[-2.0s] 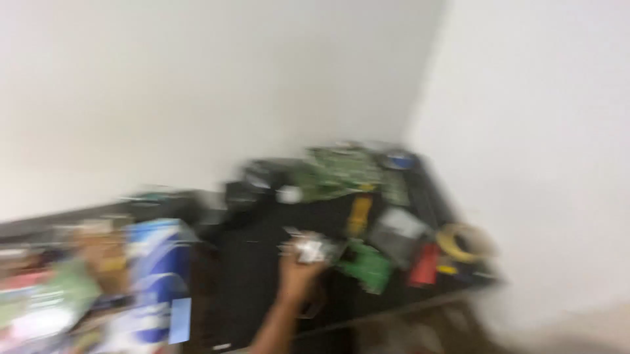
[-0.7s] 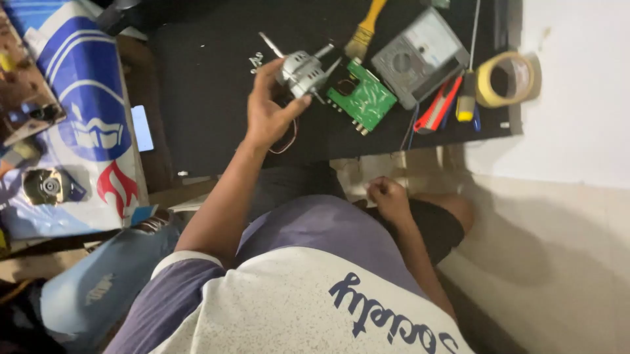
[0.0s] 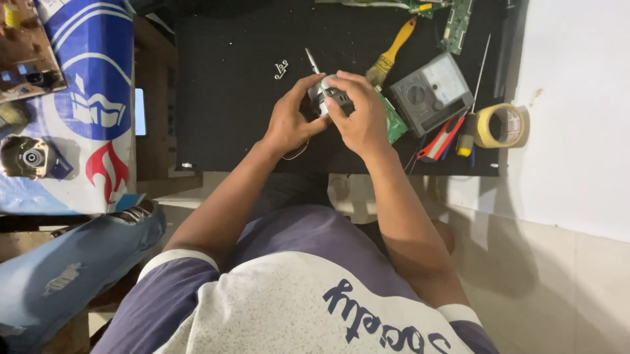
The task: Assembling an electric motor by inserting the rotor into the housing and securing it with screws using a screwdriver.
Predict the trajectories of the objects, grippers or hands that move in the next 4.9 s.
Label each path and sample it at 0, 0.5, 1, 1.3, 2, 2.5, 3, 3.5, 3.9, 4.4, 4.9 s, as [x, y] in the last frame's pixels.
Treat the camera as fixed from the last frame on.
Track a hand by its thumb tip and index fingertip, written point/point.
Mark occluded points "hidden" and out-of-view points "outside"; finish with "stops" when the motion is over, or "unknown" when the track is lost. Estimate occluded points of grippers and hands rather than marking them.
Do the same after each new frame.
left hand: [334, 119]/[324, 73] [296, 95]/[289, 60] [277, 78]/[274, 73] [272, 73]/[272, 74] [308, 99]/[309, 97] [312, 100]/[311, 98] [310, 99]/[311, 99] [309, 102]/[310, 99] [320, 121]/[311, 102] [323, 115]/[312, 99] [318, 111]/[305, 99]
right hand: [326, 98]/[328, 81] [323, 104]/[323, 90] [321, 108]/[319, 93] [320, 109]/[320, 94] [324, 107]/[323, 94] [323, 110]/[323, 97] [321, 110]/[322, 96] [322, 112]/[320, 95] [321, 111]/[321, 95] [341, 113]/[347, 94] [456, 172]/[462, 167]

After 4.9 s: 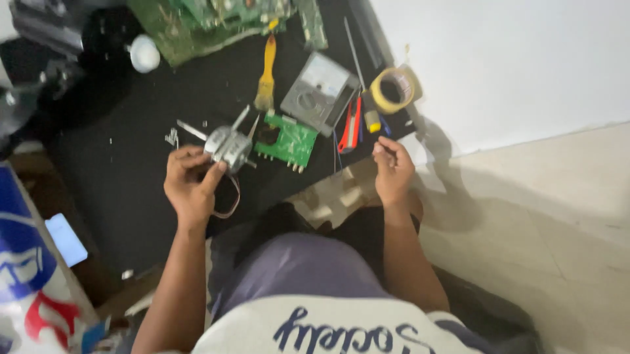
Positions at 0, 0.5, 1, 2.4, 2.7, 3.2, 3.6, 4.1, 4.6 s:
long screwdriver with black and yellow handle: [362, 84] [362, 84] [362, 84] [305, 198] [302, 195] [300, 197] [304, 197] stops
right hand: [377, 148]/[380, 140] [335, 187]/[344, 175] [361, 171]/[363, 166] [334, 219]/[337, 203] [327, 215]/[332, 203] [330, 214]/[330, 206] [333, 215]/[334, 206] stops

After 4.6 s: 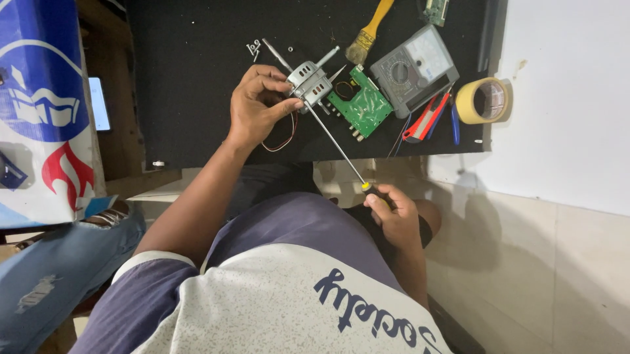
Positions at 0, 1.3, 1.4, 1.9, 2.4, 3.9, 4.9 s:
right hand: [370, 196]/[373, 189] [376, 197]/[378, 187] [377, 196]/[376, 187] [375, 195]/[380, 183] [375, 193]/[379, 180] [377, 192]/[381, 188] [382, 187]/[380, 182]

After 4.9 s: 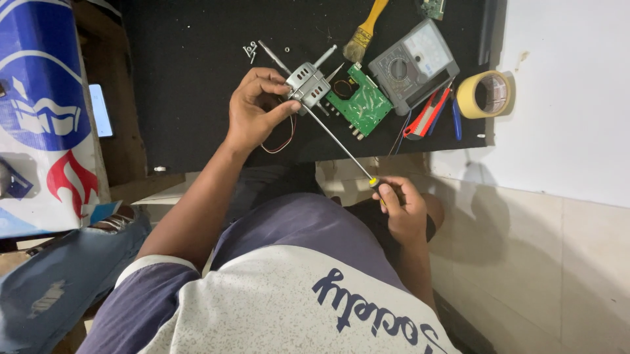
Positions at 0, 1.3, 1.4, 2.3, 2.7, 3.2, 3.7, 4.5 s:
left hand: [299, 103]/[288, 88] [289, 91]/[291, 88] stops
right hand: [383, 185]/[381, 181] [372, 194]/[380, 182] [377, 191]/[379, 186] [374, 187]/[375, 183] [369, 192]/[374, 182] [369, 190]/[370, 187] [366, 183]/[366, 175] [364, 188]/[375, 176]

